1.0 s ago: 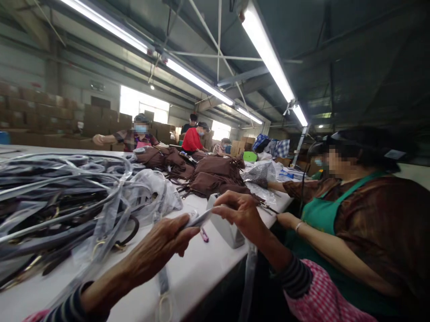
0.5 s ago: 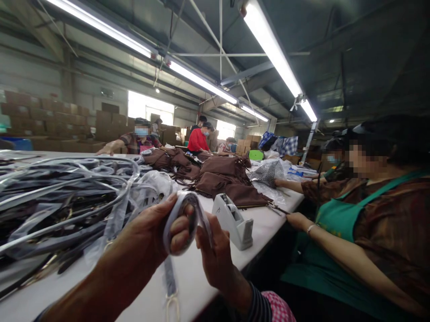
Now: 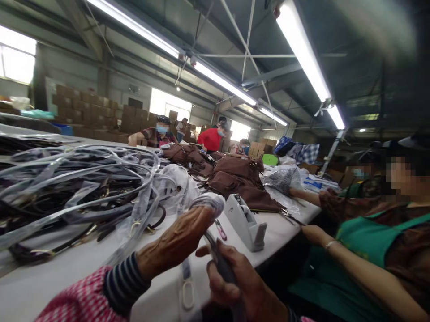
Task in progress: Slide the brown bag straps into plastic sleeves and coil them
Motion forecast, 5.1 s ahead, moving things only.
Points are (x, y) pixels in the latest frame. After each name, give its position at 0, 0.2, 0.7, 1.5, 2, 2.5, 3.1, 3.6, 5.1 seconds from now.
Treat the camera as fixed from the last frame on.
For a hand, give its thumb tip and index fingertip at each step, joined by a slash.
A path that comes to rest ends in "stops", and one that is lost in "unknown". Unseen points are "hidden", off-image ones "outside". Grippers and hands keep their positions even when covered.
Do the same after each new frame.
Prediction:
brown strap in clear plastic sleeve: (210, 207) (208, 222) (221, 242) (198, 228) (195, 219) (198, 223) (209, 256) (202, 253) (172, 215)
left hand: (213, 222)/(216, 227) (221, 247)/(213, 237) (222, 246)/(201, 255) (198, 198)/(187, 238) (191, 190)/(183, 227) (203, 216)/(202, 218) (209, 265)/(208, 268) (201, 255)/(203, 251) (176, 204)/(178, 210)
right hand: (220, 240)/(201, 257) (226, 251)/(219, 235) (235, 234)/(233, 239) (220, 206)/(215, 226) (197, 216)/(202, 220) (206, 224)/(206, 226) (216, 275)/(210, 250) (203, 258)/(204, 250) (198, 219)/(196, 221)

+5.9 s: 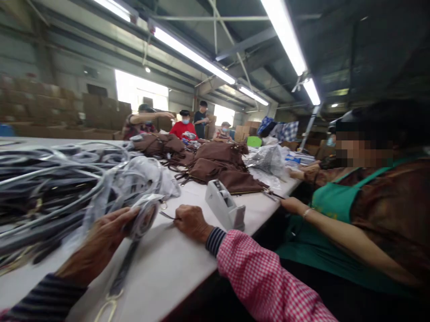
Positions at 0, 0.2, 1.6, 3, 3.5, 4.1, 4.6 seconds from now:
brown strap in clear plastic sleeve: (144, 217) (140, 215) (158, 228) (172, 253) (173, 253) (170, 249) (171, 247)
small white paper strip: (167, 216) (165, 218) (167, 222) (180, 247) stops
left hand: (141, 210)/(146, 213) (141, 206)/(144, 213) (162, 222)/(154, 236) (177, 247)/(178, 241) (178, 241)/(175, 245) (177, 254)/(180, 248) (178, 253)/(182, 242)
right hand: (176, 221)/(176, 222) (171, 224)/(179, 226) (167, 230)/(169, 230) (181, 254)/(183, 245) (177, 253)/(178, 247) (175, 250)/(178, 246) (176, 245)/(178, 245)

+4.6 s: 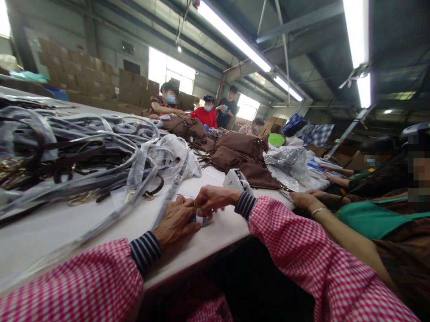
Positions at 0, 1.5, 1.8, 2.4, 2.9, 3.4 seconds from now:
brown strap in clear plastic sleeve: (195, 217) hidden (199, 211) (196, 199) (197, 202) (198, 202)
small white paper strip: (200, 218) hidden (198, 220) (195, 201) stops
right hand: (200, 216)/(201, 217) (251, 199)/(247, 190) (262, 194)/(262, 197) (269, 199)/(272, 202) (271, 205)/(274, 208) (267, 190)/(269, 193)

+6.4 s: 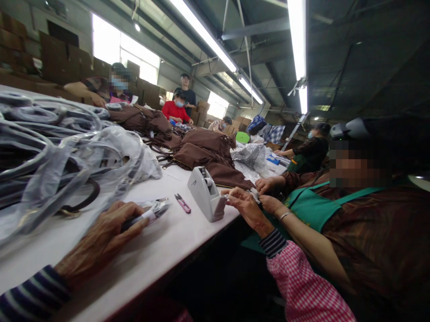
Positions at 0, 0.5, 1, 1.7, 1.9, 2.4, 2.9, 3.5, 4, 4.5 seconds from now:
brown strap in clear plastic sleeve: hidden (150, 212) (150, 211) (142, 209) (143, 208) (143, 210) (147, 209) (140, 222) (148, 238) hidden
piece of clear tape: (224, 198) (224, 201) (222, 230) (148, 216) (149, 215) (147, 214) hidden hidden hidden hidden
right hand: (228, 196)/(231, 200) (227, 201)/(229, 204) (224, 225)/(225, 231) (148, 216)/(153, 222) (148, 214)/(153, 222) (148, 212)/(154, 220) (148, 205)/(152, 217) (154, 220)/(143, 217) (149, 238)/(156, 237) (154, 247)/(154, 221)

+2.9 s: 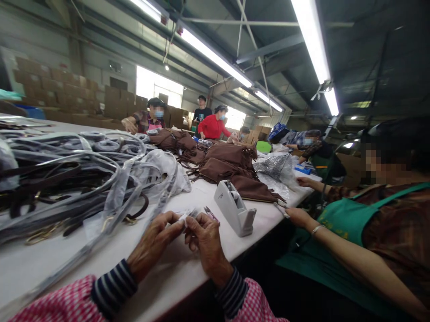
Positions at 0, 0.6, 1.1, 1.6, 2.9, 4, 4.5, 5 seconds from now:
brown strap in clear plastic sleeve: (186, 219) (181, 230) (186, 246) hidden hidden hidden hidden hidden
brown strap in clear plastic sleeve: (163, 197) (163, 197) (163, 197) (163, 197) (152, 219) (153, 239) (186, 251) (237, 270)
small white paper strip: (184, 219) (186, 230) hidden hidden hidden hidden hidden hidden
left hand: (186, 217)/(182, 231) (186, 228)/(180, 236) (189, 259)/(181, 251) (162, 128)/(156, 137) (167, 220)/(156, 221) (124, 189)/(133, 184) (184, 208)/(187, 212) unknown
right hand: (187, 216)/(190, 226) (192, 229)/(184, 226) (186, 246)/(192, 246) (192, 255)/(190, 231) (188, 212)/(189, 207) unknown

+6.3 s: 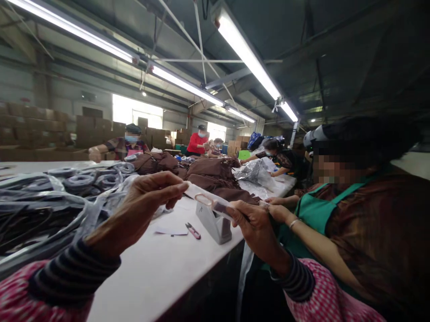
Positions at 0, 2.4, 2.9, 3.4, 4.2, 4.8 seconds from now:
brown strap in clear plastic sleeve: (225, 207) (229, 265) (192, 235) (184, 230) (174, 221) (192, 235)
right hand: (229, 208)/(227, 219) (221, 283)/(213, 255) (201, 226)/(196, 243) (196, 275)/(196, 284) (185, 236)/(178, 251) (211, 223)/(212, 216)

